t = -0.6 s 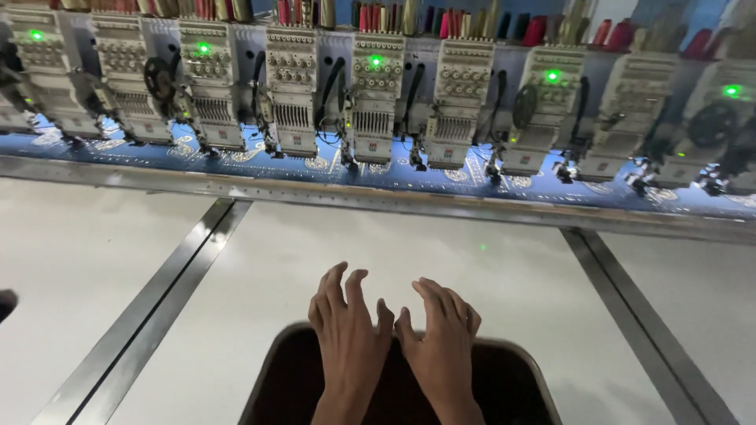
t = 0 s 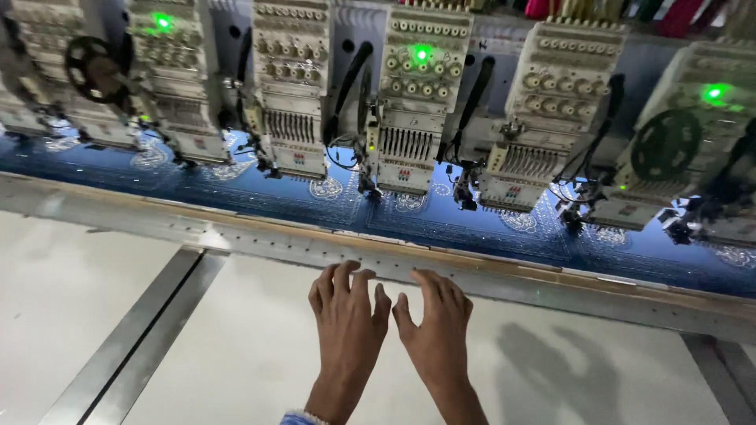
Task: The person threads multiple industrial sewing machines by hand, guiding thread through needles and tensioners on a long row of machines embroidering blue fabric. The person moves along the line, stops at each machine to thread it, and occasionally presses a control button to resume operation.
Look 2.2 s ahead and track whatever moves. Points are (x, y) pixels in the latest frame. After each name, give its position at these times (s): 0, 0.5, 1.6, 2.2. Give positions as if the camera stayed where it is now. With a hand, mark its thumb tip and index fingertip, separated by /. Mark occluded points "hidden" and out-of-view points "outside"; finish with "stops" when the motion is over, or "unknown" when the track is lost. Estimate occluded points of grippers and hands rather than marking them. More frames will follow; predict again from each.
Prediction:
thin white embroidery thread: hidden hidden (383, 215) (375, 199)
left hand: (379, 290)/(371, 277) (377, 214)/(376, 211) (380, 201)/(379, 200) (381, 212)/(384, 210)
right hand: (402, 300)/(410, 274) (399, 215)/(399, 214) (384, 218)/(385, 214) (381, 200)/(378, 202)

